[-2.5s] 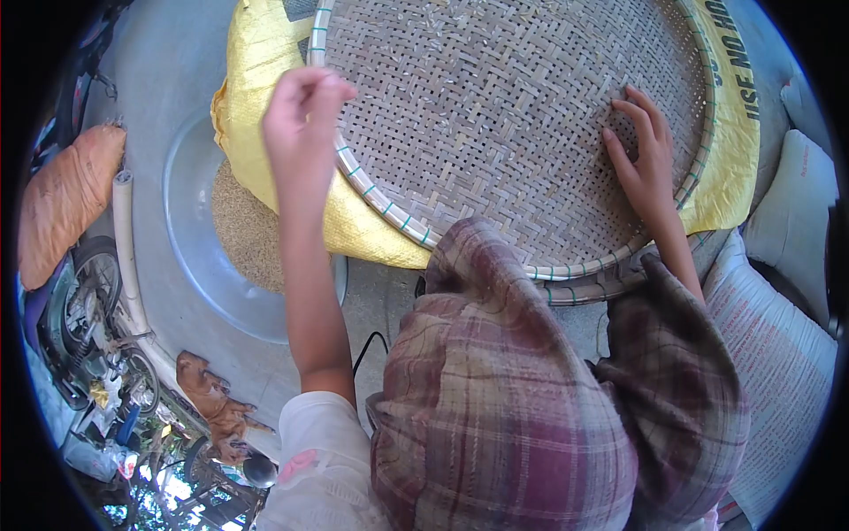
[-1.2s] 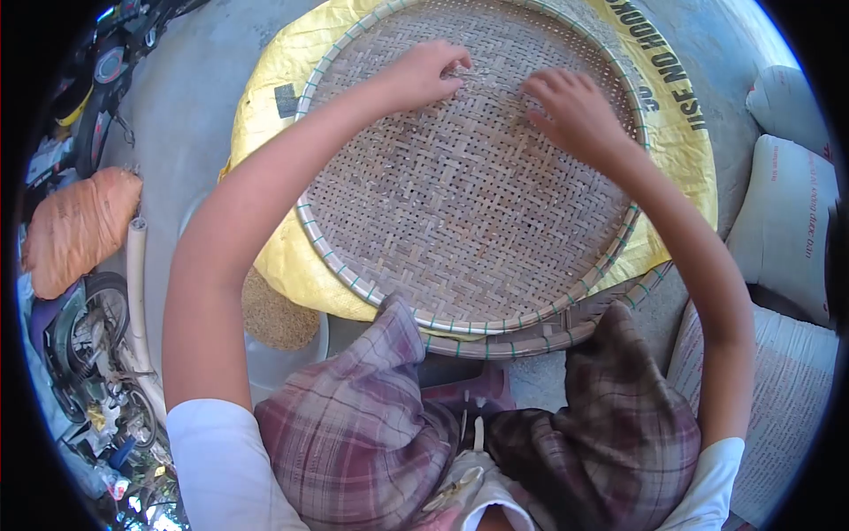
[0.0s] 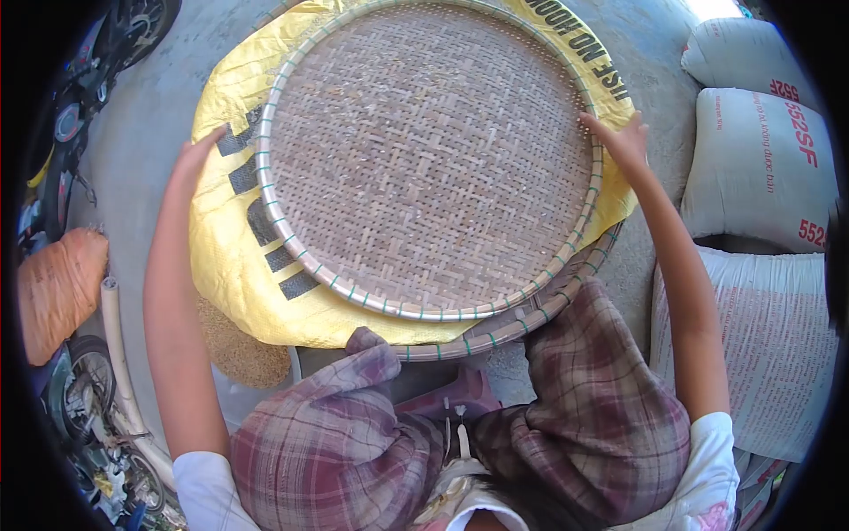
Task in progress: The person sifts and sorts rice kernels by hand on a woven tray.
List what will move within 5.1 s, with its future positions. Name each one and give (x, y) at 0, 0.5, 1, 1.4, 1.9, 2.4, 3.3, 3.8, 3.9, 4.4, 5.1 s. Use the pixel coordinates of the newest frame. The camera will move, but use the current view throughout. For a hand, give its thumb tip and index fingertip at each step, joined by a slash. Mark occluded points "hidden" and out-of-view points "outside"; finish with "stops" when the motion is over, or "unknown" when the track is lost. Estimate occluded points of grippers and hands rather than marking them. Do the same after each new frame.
yellow sack with black lettering: (243, 226) (221, 211) (236, 190) (213, 194) (262, 118) stops
large round bamboo winnowing tray: (484, 337) (470, 342) (457, 346) (438, 364) (449, 353) stops
left hand: (216, 122)/(201, 131) (195, 175)/(188, 191) (198, 178)/(192, 195) (202, 178)/(191, 191) (209, 188)/(200, 150) (246, 280)/(251, 248) (261, 260)/(257, 241) (251, 183)/(247, 180) (297, 123)/(294, 116) (354, 89)/(350, 83) (332, 70)/(331, 70)
right hand: (584, 121)/(642, 113) (590, 115)/(606, 112) (601, 133)/(612, 127) (597, 134)/(616, 131) (559, 249)/(548, 197) (538, 241)/(552, 207) (515, 172)/(536, 190) (517, 176)/(538, 190) stops

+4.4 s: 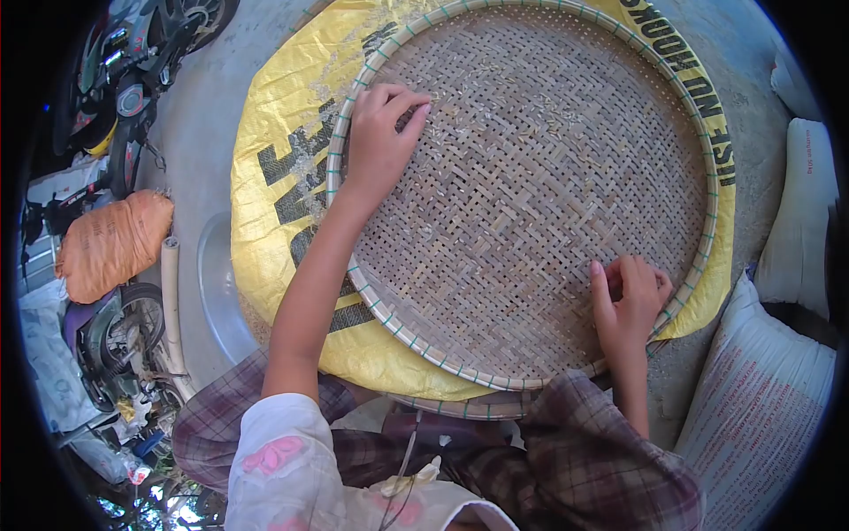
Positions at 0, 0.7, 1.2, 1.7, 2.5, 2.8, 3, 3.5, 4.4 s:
left hand: (426, 111)/(423, 100) (395, 95)/(393, 95) (446, 100)/(440, 100) (414, 84)/(418, 106) (395, 71)/(406, 85) (449, 99)/(447, 107) (461, 115)/(460, 100) (371, 98)/(372, 114) (432, 133)/(429, 124)

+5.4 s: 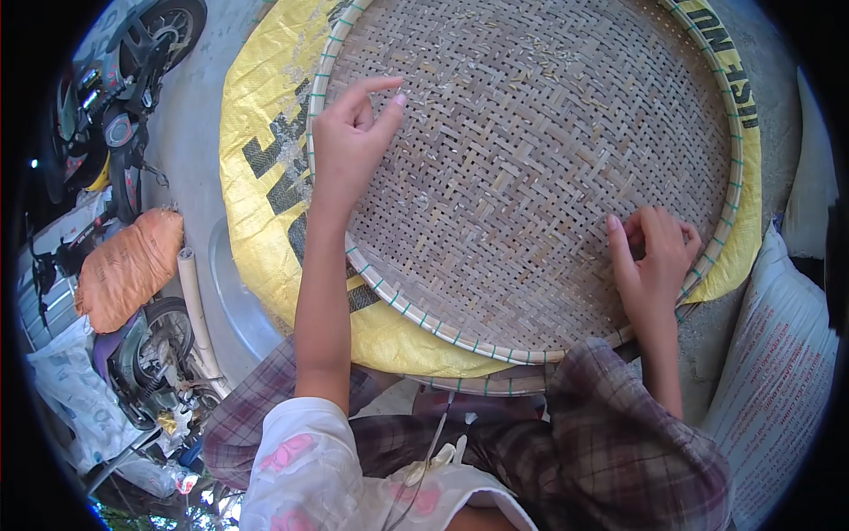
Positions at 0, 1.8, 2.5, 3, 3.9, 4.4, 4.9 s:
left hand: (391, 98)/(390, 85) (428, 104)/(424, 99) (422, 152)/(422, 136) (359, 152)/(362, 152) (367, 91)/(360, 92) (324, 77)/(327, 91) (397, 75)/(392, 64)

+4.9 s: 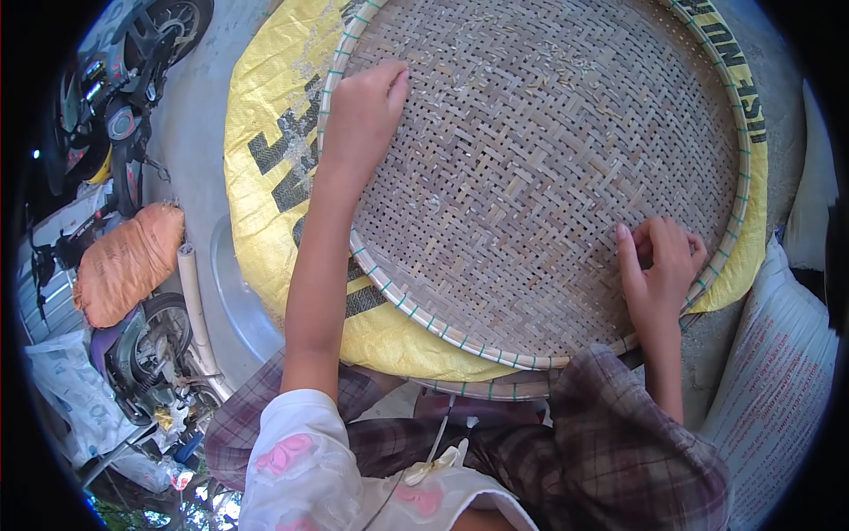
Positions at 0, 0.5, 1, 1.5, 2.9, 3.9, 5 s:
left hand: (410, 75)/(405, 64) (343, 62)/(352, 67) (461, 49)/(449, 44) (378, 8)/(390, 18) (488, 19)/(478, 16) outside/(470, 2) outside

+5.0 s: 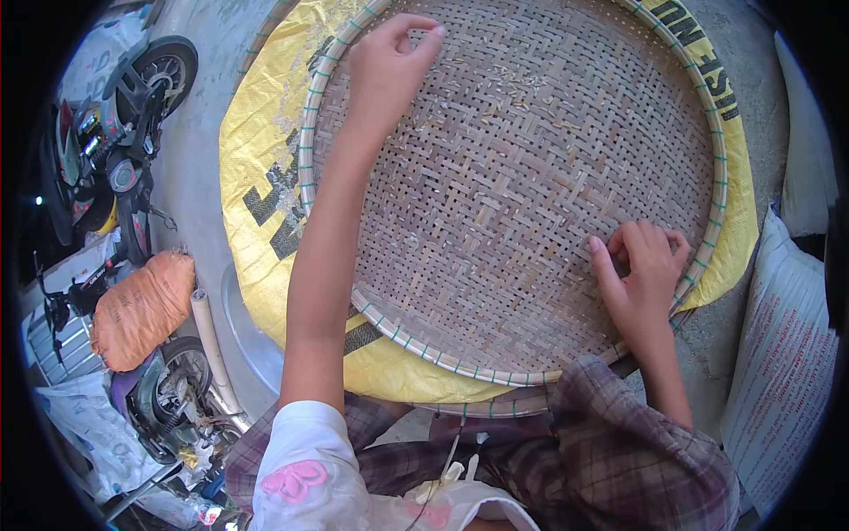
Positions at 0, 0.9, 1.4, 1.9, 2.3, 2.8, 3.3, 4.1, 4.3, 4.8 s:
left hand: (436, 36)/(431, 28) (455, 64)/(456, 52) (371, 66)/(377, 77) (499, 66)/(490, 64) (503, 74)/(494, 63) (181, 311)/(186, 321) (267, 330)/(243, 324) (374, 121)/(370, 116) (377, 117)/(370, 114) (402, 102)/(418, 93)

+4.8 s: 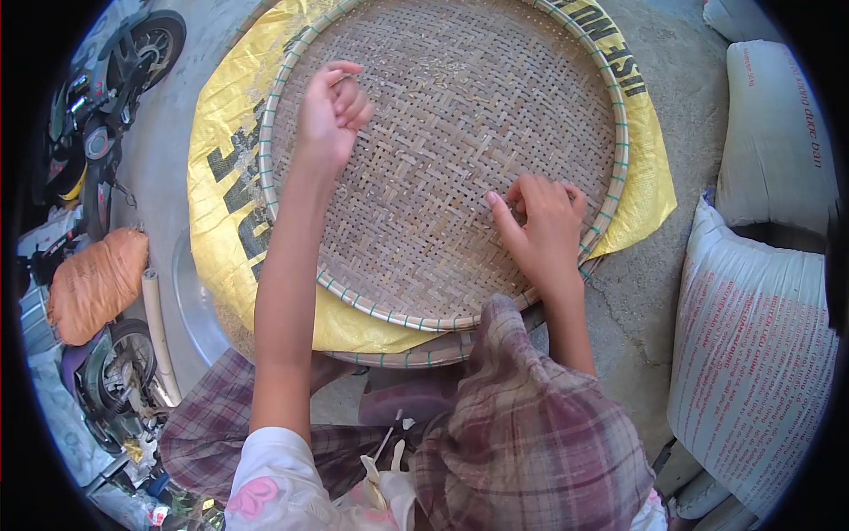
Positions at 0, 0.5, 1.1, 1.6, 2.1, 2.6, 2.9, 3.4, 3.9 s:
left hand: (344, 71)/(357, 66) (417, 100)/(418, 88) (179, 264)/(176, 267) (339, 109)/(339, 91) (424, 91)/(423, 82) (430, 88)/(425, 82) (403, 62)/(405, 68) (446, 90)/(438, 81) (389, 55)/(398, 58)

